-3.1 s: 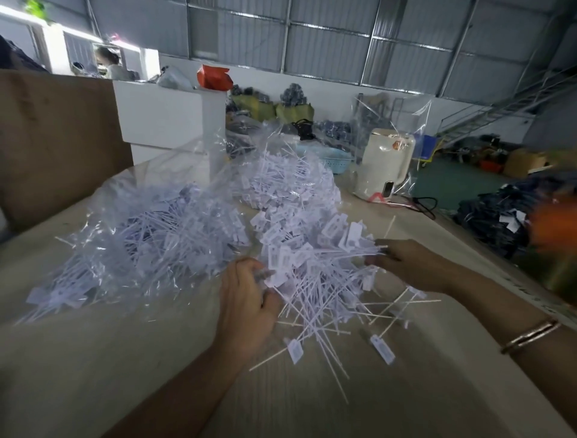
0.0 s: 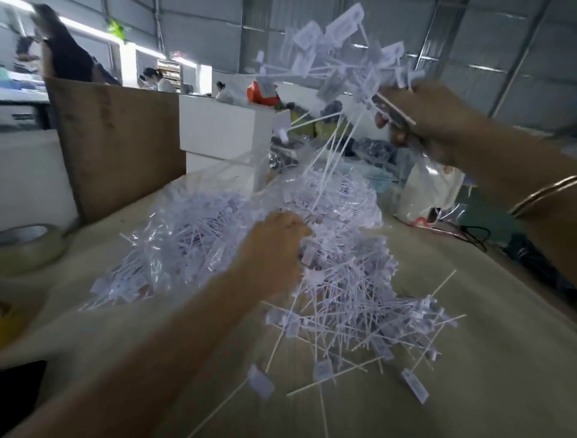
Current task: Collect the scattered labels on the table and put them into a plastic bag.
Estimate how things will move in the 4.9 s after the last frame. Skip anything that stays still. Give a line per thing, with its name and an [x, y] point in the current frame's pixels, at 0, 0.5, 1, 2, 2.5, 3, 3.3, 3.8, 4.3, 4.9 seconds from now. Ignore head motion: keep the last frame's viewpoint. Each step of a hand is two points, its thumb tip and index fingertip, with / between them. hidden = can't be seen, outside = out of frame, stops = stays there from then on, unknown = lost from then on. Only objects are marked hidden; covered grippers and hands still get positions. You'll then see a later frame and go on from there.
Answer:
clear plastic bag of labels: [189, 237] [191, 237] [193, 237] [187, 224] [170, 225] [193, 230] [172, 202] [184, 224] [174, 231] [183, 236]
bunch of white tie labels: [343, 72] [259, 167] [207, 201] hidden hidden hidden hidden hidden hidden hidden
single white tie label: [261, 381] [261, 381] [261, 381] [261, 381] [261, 381] [261, 381] [261, 381] [268, 315] [342, 260] hidden
right hand: [371, 90]/[377, 104] [280, 175]/[283, 188] [215, 209]/[228, 220] [244, 228]/[241, 193] [207, 193]/[201, 191] [299, 164]/[306, 165] [274, 270]/[276, 271] [271, 296]/[267, 292] [331, 248]/[326, 250] [337, 269]/[371, 234]

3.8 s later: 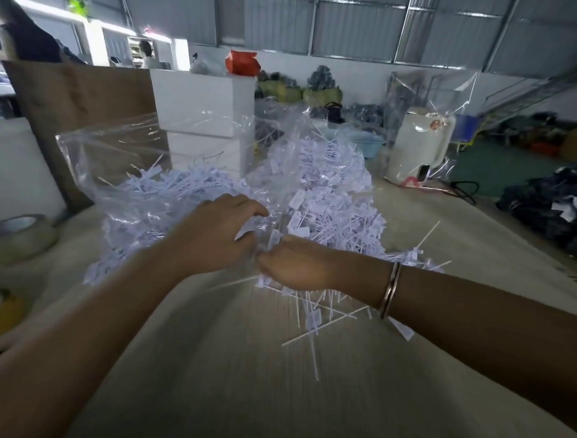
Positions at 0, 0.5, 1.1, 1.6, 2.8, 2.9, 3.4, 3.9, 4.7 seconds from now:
clear plastic bag of labels: [171, 200] [161, 207] [171, 211] stops
loose pile of white tie labels: [338, 239] [338, 239] [340, 249] [343, 250] [346, 262] [346, 262] [343, 262] [356, 254] [314, 243]
bunch of white tie labels: hidden hidden hidden hidden hidden hidden [325, 209] [365, 144] [284, 38]
single white tie label: [261, 278] [328, 220] hidden hidden hidden hidden hidden hidden hidden
left hand: [257, 230]/[268, 211] [277, 225]/[286, 208] [313, 257]/[290, 267] [316, 254]/[309, 265] [325, 256]/[325, 251] [324, 259]/[329, 254] [309, 264]/[321, 258] [311, 245]/[325, 232] [248, 221]/[264, 203]
right hand: [263, 260]/[259, 257] [317, 209]/[312, 212] [325, 230]/[358, 194] [364, 224]/[373, 198] [317, 249]/[336, 241] [317, 247]/[332, 243] [343, 231]/[352, 229] [382, 175]/[391, 176] [303, 68]/[313, 66]

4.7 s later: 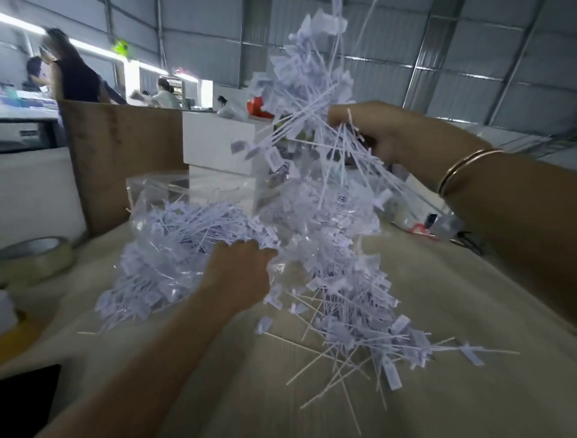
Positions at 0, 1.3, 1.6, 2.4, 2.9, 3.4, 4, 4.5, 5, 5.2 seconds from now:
clear plastic bag of labels: [185, 244] [203, 251] [174, 246] [178, 235] [181, 231] [218, 224] [206, 240] [219, 250] [198, 240] [219, 247]
loose pile of white tie labels: [352, 294] [352, 294] [352, 294] [362, 292] [361, 280] [361, 280] [361, 280] [361, 280] [361, 280] [367, 296]
bunch of white tie labels: [311, 104] [222, 215] hidden hidden hidden hidden hidden hidden hidden hidden
left hand: [262, 261]/[278, 243] [169, 197]/[172, 172] [261, 242]/[256, 218] [248, 232]/[254, 214] [253, 223]/[255, 205] [252, 237]/[253, 226] [231, 215]/[223, 221] [242, 180]/[238, 192] [243, 252]/[251, 238] [293, 282]/[295, 246]
right hand: [325, 128]/[335, 129] [242, 238]/[241, 213] [260, 225]/[274, 211] [311, 263]/[317, 266] [276, 239]/[274, 245] [341, 185]/[336, 201] [321, 169]/[302, 184] [350, 172]/[326, 210] [394, 258]/[391, 265] [406, 319]/[412, 306]

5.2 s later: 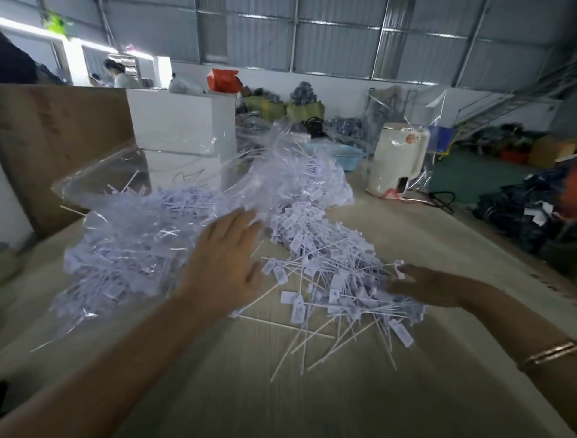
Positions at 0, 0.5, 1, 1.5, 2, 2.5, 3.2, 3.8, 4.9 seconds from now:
clear plastic bag of labels: [149, 239] [149, 239] [149, 239] [149, 239] [149, 239] [149, 239] [149, 239] [129, 225] [158, 233]
loose pile of white tie labels: [329, 266] [336, 263] [320, 255] [310, 253] [305, 255] [301, 249] [303, 251] [283, 251] [290, 247]
bunch of white tie labels: hidden hidden hidden hidden hidden hidden [293, 191] [311, 164] [288, 110]
left hand: [257, 261]/[257, 224] [327, 329]/[302, 257] [307, 306]/[282, 262] [296, 289]/[287, 257] [295, 303]/[286, 246] [292, 299]/[288, 250] [201, 111]/[195, 80] [240, 227]/[257, 210] [324, 248]/[319, 260]
right hand: [377, 284]/[384, 270] [381, 314]/[376, 256] [337, 308]/[325, 235] [336, 253]/[329, 233] [329, 251]/[314, 244] [308, 308]/[289, 255] [308, 217]/[317, 219] [308, 176]/[306, 177] [279, 121]/[272, 122]

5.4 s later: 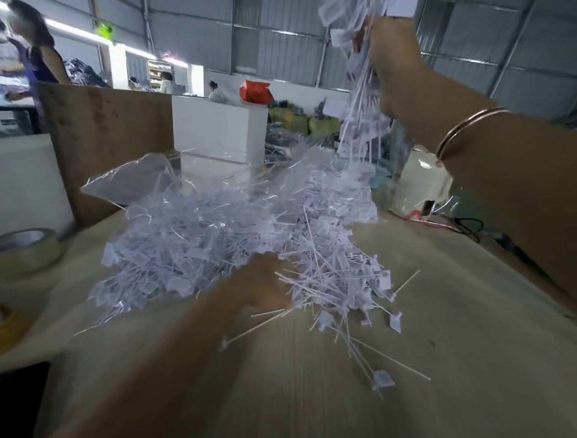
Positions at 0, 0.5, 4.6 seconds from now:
clear plastic bag of labels: [189, 233] hidden [223, 239]

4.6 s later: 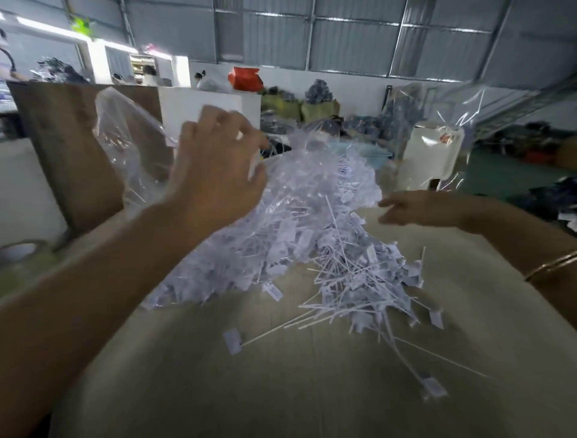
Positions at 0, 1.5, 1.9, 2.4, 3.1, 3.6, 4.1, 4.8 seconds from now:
clear plastic bag of labels: [230, 239] [197, 234] [197, 234] [197, 234] [223, 234] [202, 235] [193, 235] [211, 232]
loose pile of white tie labels: [365, 271] [353, 249] [365, 254] [347, 252] stops
bunch of white tie labels: hidden [404, 188] [412, 161] [410, 117] [209, 37] [256, 149] [212, 210] hidden
left hand: [253, 157]/[249, 142] [328, 276]/[337, 258] [367, 243]/[335, 201] [340, 220]/[335, 195] [163, 189]/[151, 154] [121, 166]/[127, 128] [116, 163]/[120, 110] [108, 157]/[96, 109]
right hand: [373, 221]/[374, 203] [398, 178]/[393, 170] [405, 147]/[414, 149] [414, 85]/[410, 83] outside [241, 131]/[228, 106] [207, 188]/[206, 183] [310, 163]/[285, 149]

